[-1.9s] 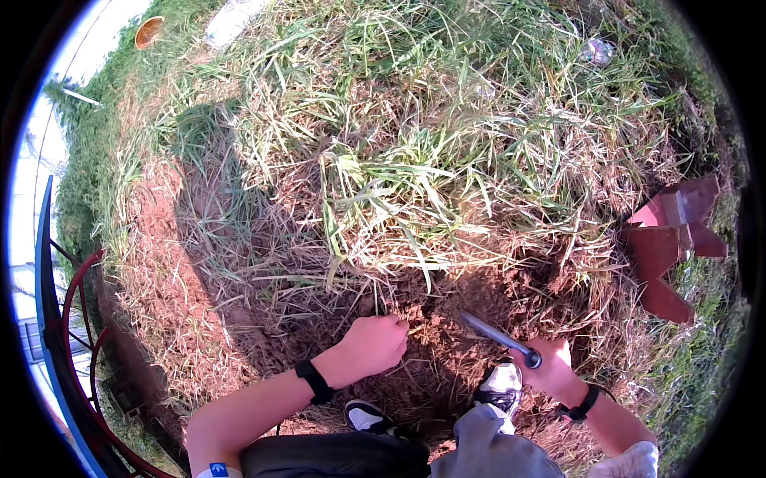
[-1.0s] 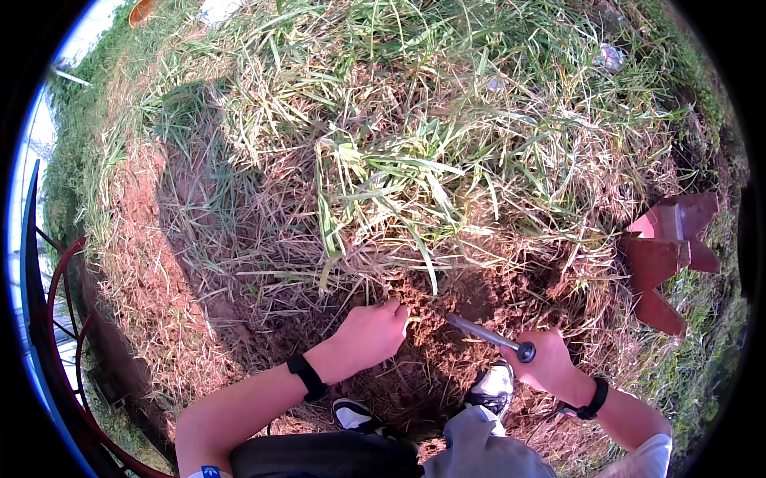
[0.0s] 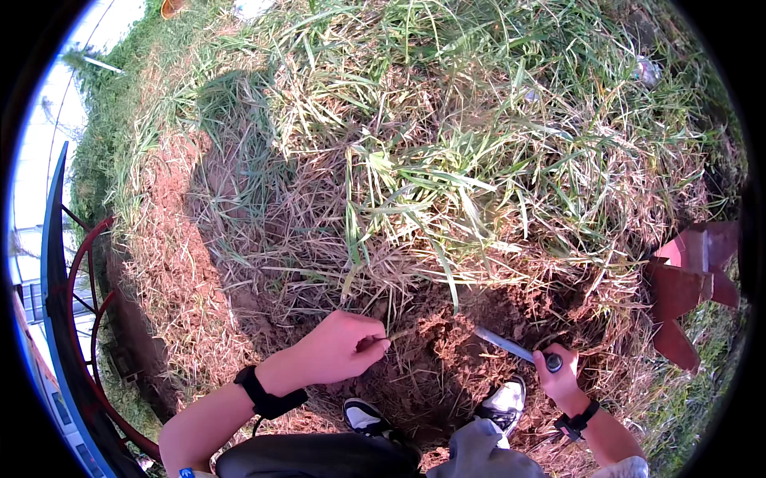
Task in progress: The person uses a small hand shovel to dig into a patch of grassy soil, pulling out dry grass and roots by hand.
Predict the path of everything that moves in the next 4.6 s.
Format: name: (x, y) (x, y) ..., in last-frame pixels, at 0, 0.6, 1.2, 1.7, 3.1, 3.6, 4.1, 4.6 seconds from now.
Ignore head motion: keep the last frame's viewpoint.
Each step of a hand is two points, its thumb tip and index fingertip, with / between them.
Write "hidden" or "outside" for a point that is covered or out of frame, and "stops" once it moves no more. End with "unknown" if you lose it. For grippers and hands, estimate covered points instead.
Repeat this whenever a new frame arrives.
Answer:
small metal hand shovel: (503, 343) (505, 341) (509, 322) (474, 308) (491, 318) (488, 331) (479, 337) (481, 335)
bunch of long dry grass stalks: (399, 336) (378, 268) (328, 295) (354, 266) (375, 264) (370, 263) (377, 274) (370, 267)
left hand: (385, 347)/(376, 347) (355, 286)/(360, 271) (293, 305)/(297, 296) (294, 292)/(301, 281) (380, 307)/(356, 297) (368, 308)/(364, 295) (370, 308)/(358, 305) (362, 295)/(348, 290)
right hand: (535, 353)/(544, 364) (533, 358)/(541, 363) (532, 342)/(550, 349) (483, 342)/(499, 346) (499, 348)/(495, 349) (507, 374)/(512, 368) (483, 368)/(494, 377) (489, 365)/(502, 376)

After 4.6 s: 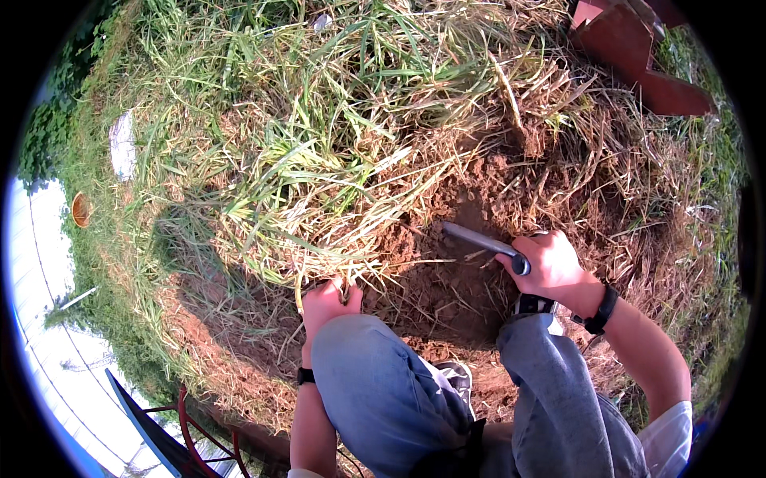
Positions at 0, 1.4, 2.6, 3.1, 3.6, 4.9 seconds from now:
small metal hand shovel: (474, 239) (480, 246) (473, 253) (478, 256) (480, 248) (474, 271)
left hand: (355, 284)/(344, 289) (354, 278)/(345, 287) (365, 283)/(359, 293) (365, 280)/(359, 284) (363, 279)/(359, 289) (358, 291)/(352, 302)
right hand: (504, 259)/(525, 260) (520, 282)/(539, 280) (503, 292)/(526, 290) (504, 295)/(528, 295) (523, 268)/(544, 271) (516, 293)/(536, 285)

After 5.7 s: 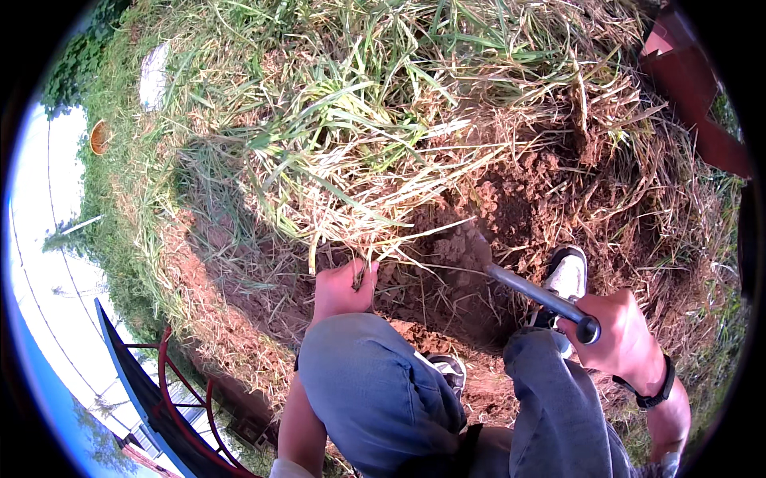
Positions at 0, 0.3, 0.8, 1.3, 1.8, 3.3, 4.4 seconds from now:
small metal hand shovel: (522, 286) (496, 254) (494, 274) (506, 274) (499, 258) (509, 252) (497, 275)
left hand: (375, 265)/(357, 282) (376, 258)/(365, 271) (375, 262)/(361, 273) (372, 266)/(354, 284) (375, 256)/(364, 268) (371, 254)/(367, 255) (380, 258)/(370, 260)
right hand: (566, 323)/(586, 330) (539, 274)/(558, 279) (526, 301)/(541, 303) (548, 302)/(571, 312) (530, 279)/(551, 289) (546, 273)/(558, 277) (528, 304)/(545, 312)

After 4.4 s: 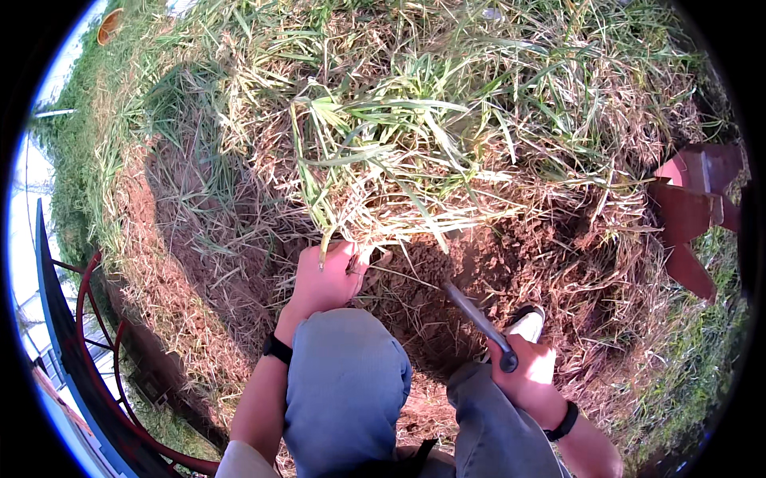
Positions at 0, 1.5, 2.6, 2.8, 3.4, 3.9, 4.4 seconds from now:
small metal hand shovel: (470, 312) (478, 297) (513, 330) (487, 285) (486, 300) (482, 290) (474, 297)
left hand: (362, 261)/(351, 260) (358, 259)/(338, 272) (361, 265)/(347, 271) (357, 258)/(345, 266) (353, 264)/(331, 273) (355, 263)/(341, 268) (349, 260)/(342, 259)
right hand: (491, 345)/(505, 357) (501, 328)/(513, 329) (544, 390)/(552, 391) (520, 332)/(532, 344) (513, 350)/(521, 355) (509, 320)/(519, 329) (493, 333)/(506, 334)

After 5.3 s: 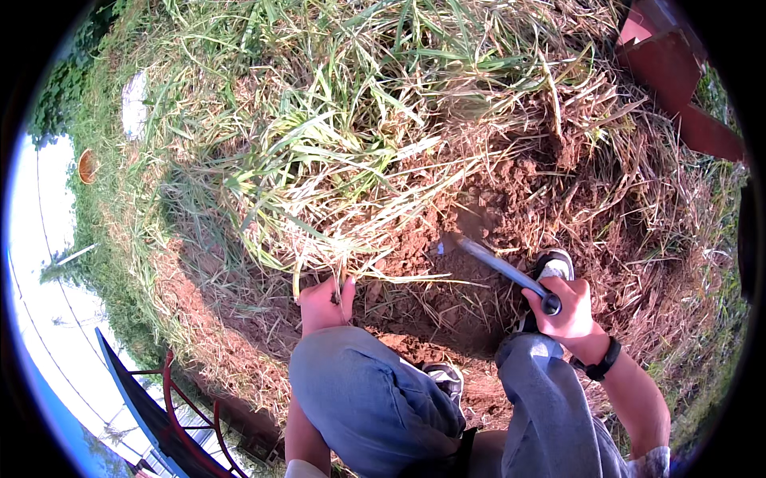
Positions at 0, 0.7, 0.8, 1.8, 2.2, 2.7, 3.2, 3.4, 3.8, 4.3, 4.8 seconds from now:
small metal hand shovel: (488, 259) (488, 257) (476, 264) (484, 266) (515, 282) (466, 276) (481, 264) (480, 262) (478, 242) (482, 247) (486, 251)
left hand: (355, 281)/(349, 282) (361, 275)/(356, 278) (354, 280)/(348, 283) (349, 286)/(342, 286) (350, 290)/(345, 292) (346, 283)/(340, 288) (345, 284)/(339, 284) (346, 282)/(340, 282) (344, 283)/(339, 285) (340, 280)/(335, 278) (339, 281)/(331, 290)
right hand: (529, 293)/(543, 295) (533, 298)/(551, 299) (523, 301)/(538, 300) (523, 318)/(533, 297) (557, 344)/(568, 332) (512, 332)/(518, 320) (539, 301)/(542, 291) (538, 297)/(545, 288) (538, 269)/(536, 253) (462, 238)/(464, 232) (523, 267)/(546, 276)

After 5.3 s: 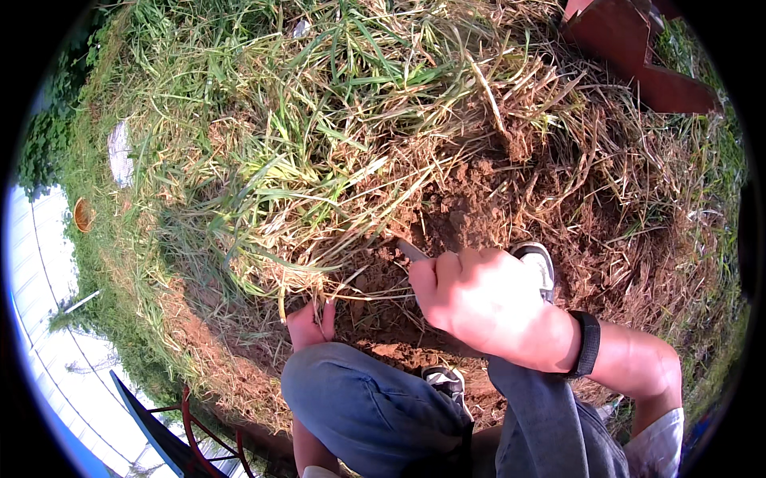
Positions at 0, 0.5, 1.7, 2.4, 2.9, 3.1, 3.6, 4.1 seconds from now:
small metal hand shovel: (412, 251) (453, 238) (431, 242) (441, 246) (443, 252) (446, 265) (441, 258) (431, 253)
bunch of long dry grass stalks: (322, 280) (320, 280) (316, 261) (314, 268) (311, 274) (296, 289) (293, 287) (289, 287)
left hand: (329, 304)/(325, 302) (326, 301)/(320, 309) (323, 288)/(318, 285) (319, 303)/(318, 288) (309, 308)/(300, 304) (281, 323)/(268, 325) (277, 327)/(270, 347) (276, 322)/(268, 346)
right hand: (442, 286)/(450, 284) (495, 238)/(521, 243) (476, 236)/(501, 229) (482, 241)/(503, 233) (483, 246)/(505, 241) (503, 266)/(525, 263) (482, 254)/(503, 251) (478, 248)/(501, 246)

